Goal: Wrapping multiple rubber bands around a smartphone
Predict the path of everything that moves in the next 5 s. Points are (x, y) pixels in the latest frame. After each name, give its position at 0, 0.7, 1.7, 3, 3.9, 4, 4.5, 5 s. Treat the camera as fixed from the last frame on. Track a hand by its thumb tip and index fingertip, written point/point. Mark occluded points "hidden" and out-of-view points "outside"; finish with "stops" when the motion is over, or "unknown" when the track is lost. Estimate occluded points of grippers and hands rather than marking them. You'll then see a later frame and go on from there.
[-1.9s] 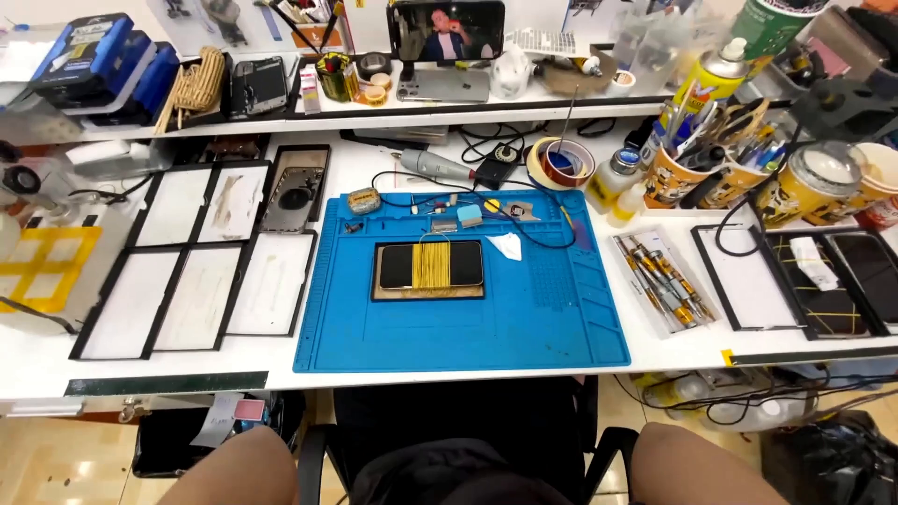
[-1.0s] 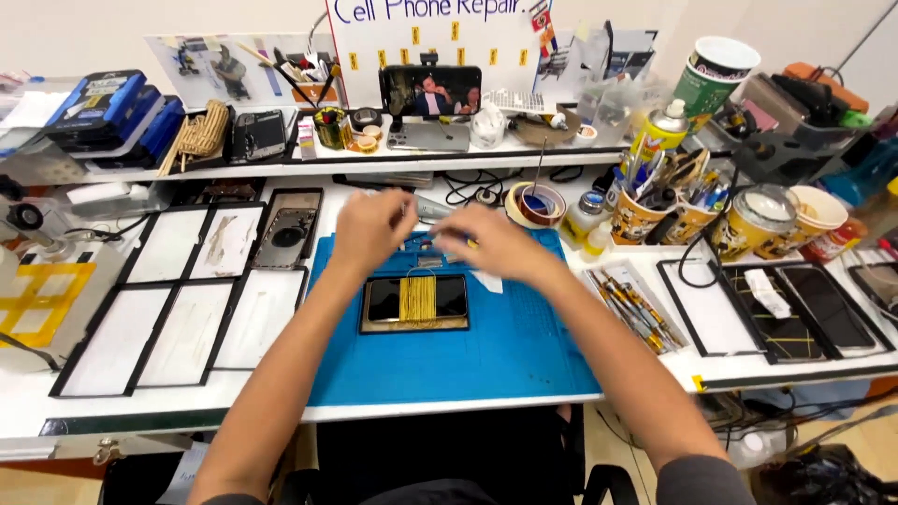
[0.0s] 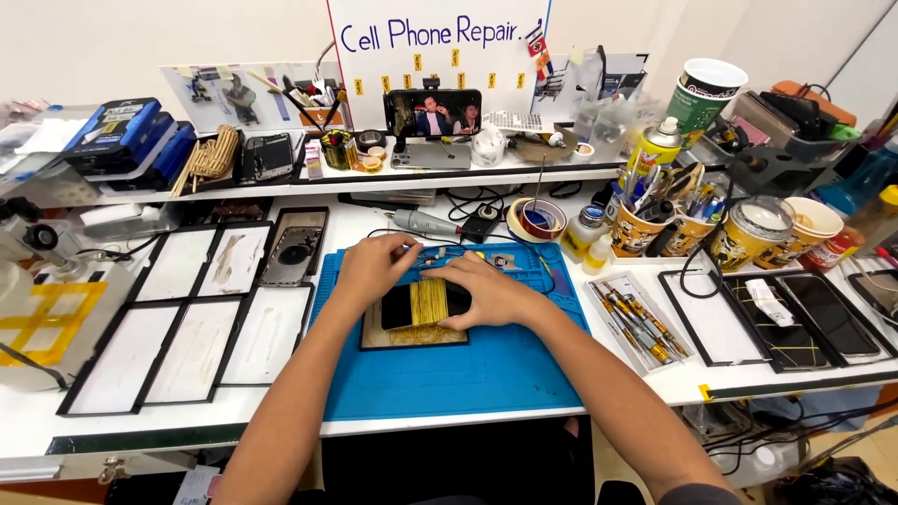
cream smartphone wrapped in yellow rubber bands: (427, 302) (458, 228) (459, 244) (454, 269) (448, 302) (447, 304) (447, 306) (449, 292)
left hand: (419, 249)/(417, 251) (427, 239)/(433, 236) (440, 267)/(438, 250) (411, 234)/(412, 231) (424, 242)/(423, 237) (423, 240)/(422, 237) (433, 256)/(432, 250) (424, 242)/(423, 242)
right hand: (440, 329)/(426, 276) (482, 228)/(452, 228) (467, 238)/(454, 240) (453, 250)/(446, 251) (439, 283)/(431, 248) (438, 285)/(428, 255) (437, 284)/(429, 257) (442, 274)/(436, 255)

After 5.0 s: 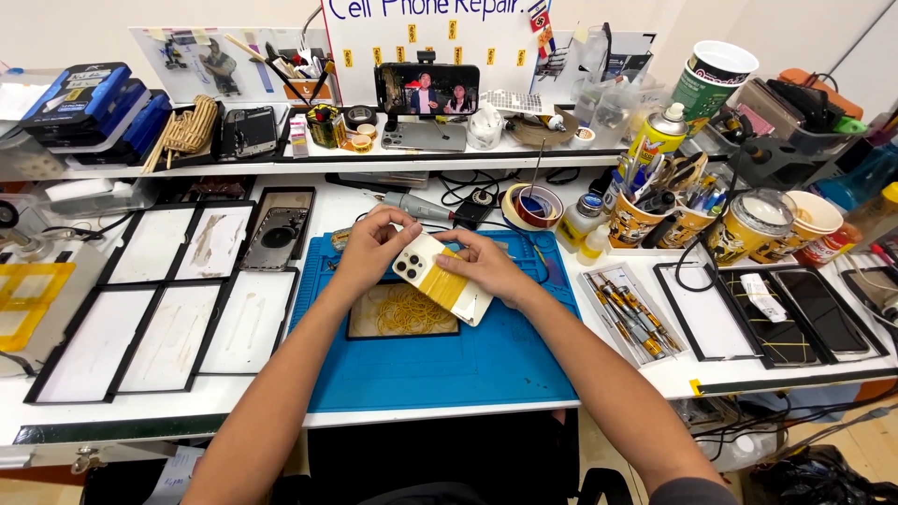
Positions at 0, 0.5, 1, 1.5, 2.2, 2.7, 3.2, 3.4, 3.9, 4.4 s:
cream smartphone wrapped in yellow rubber bands: (442, 279) (454, 253) (458, 246) (467, 237) (449, 314) (463, 303) (458, 266) (459, 253) stops
left hand: (418, 229)/(417, 229) (427, 231)/(425, 249) (433, 239)/(432, 252) (421, 229)/(411, 258) (435, 237)/(440, 270) (447, 266)/(448, 262) (444, 255)/(447, 233) (438, 243)/(427, 200) (424, 226)/(411, 190) (426, 229)/(415, 192)
right hand: (437, 263)/(430, 243) (456, 231)/(456, 206) (463, 224)/(465, 212) (471, 214)/(477, 212) (434, 295)/(434, 287) (447, 276)/(439, 264) (451, 247)/(446, 223) (455, 237)/(457, 217) (461, 224)/(468, 214) (464, 223)/(473, 212)

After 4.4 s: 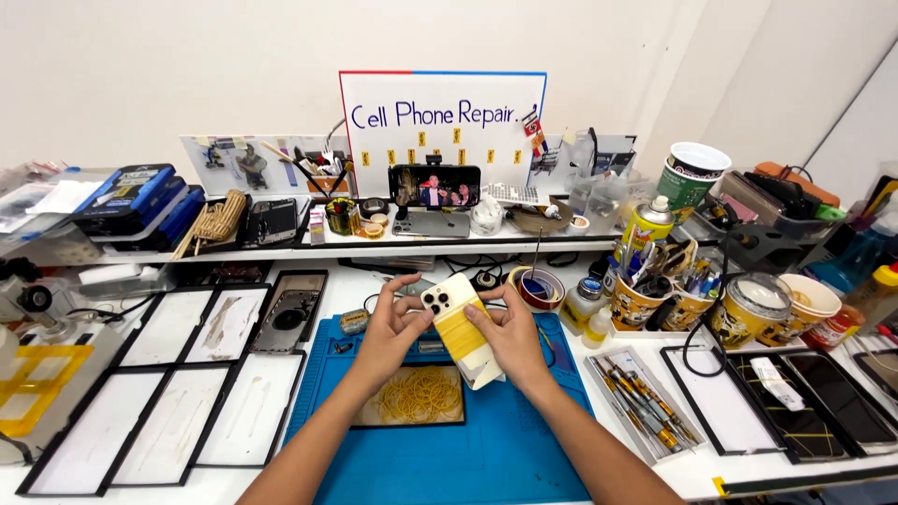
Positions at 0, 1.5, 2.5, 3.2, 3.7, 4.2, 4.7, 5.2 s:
left hand: (430, 313)/(420, 278) (435, 324)/(429, 293) (437, 329)/(430, 300) (434, 323)/(426, 296) (432, 324)/(425, 321) (426, 314)/(428, 306) stops
right hand: (466, 308)/(475, 297) (460, 314)/(465, 314) (456, 323)/(465, 318) (460, 322)/(462, 313) (456, 326)/(460, 305) (468, 311)/(471, 292) stops

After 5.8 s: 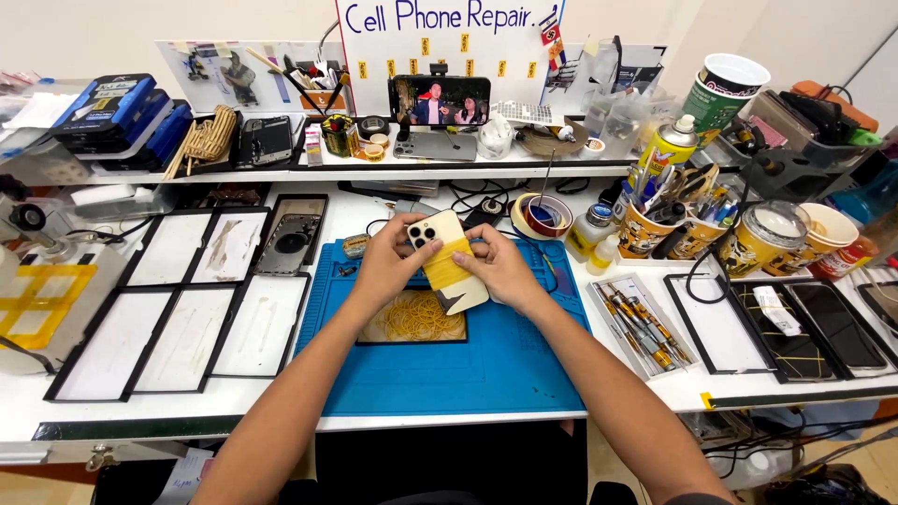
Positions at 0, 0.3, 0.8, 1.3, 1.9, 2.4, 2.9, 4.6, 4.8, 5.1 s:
cream smartphone wrapped in yellow rubber bands: (448, 262) (437, 247) (448, 229) (464, 228) (459, 226) (458, 240) (456, 293) (438, 264) stops
black drinking cup: hidden hidden hidden hidden hidden hidden outside hidden hidden (642, 393)
left hand: (440, 243)/(428, 220) (421, 226)/(411, 208) (413, 223)/(404, 222) (430, 235)/(420, 242) (424, 230)/(418, 238) (434, 238)/(421, 229) (469, 278)/(468, 269) (432, 233)/(435, 232) (425, 234)/(428, 233) (430, 237)/(432, 239)
right hand: (454, 259)/(458, 240) (445, 263)/(446, 241) (474, 235)/(483, 217) (505, 213)/(507, 208) (509, 210)/(496, 211) (499, 216)/(489, 217) (477, 234)/(474, 238) unknown

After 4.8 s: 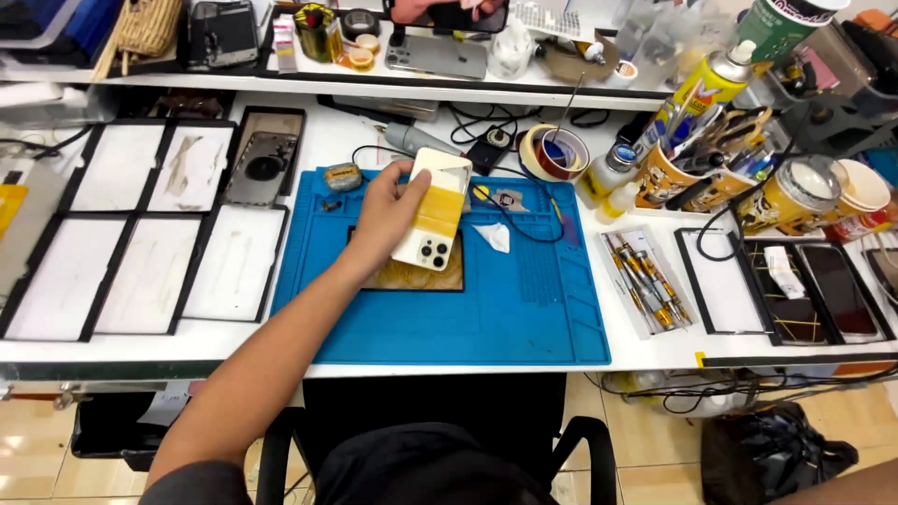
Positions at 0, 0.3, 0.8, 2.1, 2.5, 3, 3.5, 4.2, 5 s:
black drinking cup: hidden (685, 400) hidden hidden hidden outside (414, 498) outside outside
right hand: (894, 340)/(895, 373) (694, 394)/(767, 375) outside outside outside/(534, 423) outside/(399, 410) outside/(410, 410) outside outside

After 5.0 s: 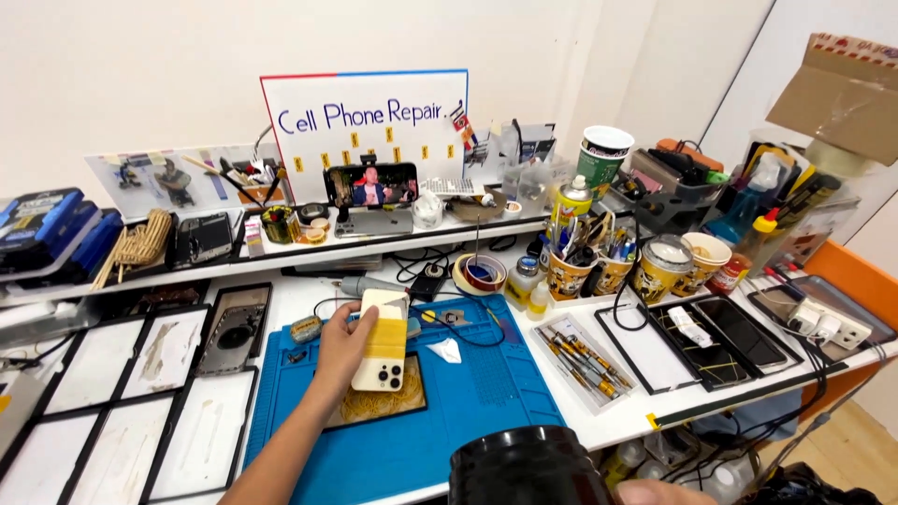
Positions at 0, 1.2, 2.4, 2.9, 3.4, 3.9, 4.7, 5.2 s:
cream smartphone wrapped in yellow rubber bands: (382, 339) (355, 344) (359, 342) (396, 314) (390, 327) (398, 330) stops
black drinking cup: (526, 470) outside (846, 284) (846, 284) (846, 284) hidden hidden hidden
left hand: (377, 311)/(376, 307) (353, 313)/(342, 314) (356, 311)/(343, 315) (386, 307)/(361, 289) (375, 304)/(363, 291) (387, 317)/(380, 316) (382, 316)/(379, 318) (376, 312)/(377, 316)
right hand: outside (895, 267)/outside (875, 305)/outside (574, 314)/(571, 292) (384, 341)/(386, 290) (385, 342)/(387, 293) (389, 328)/(383, 308) (391, 327)/(385, 312)

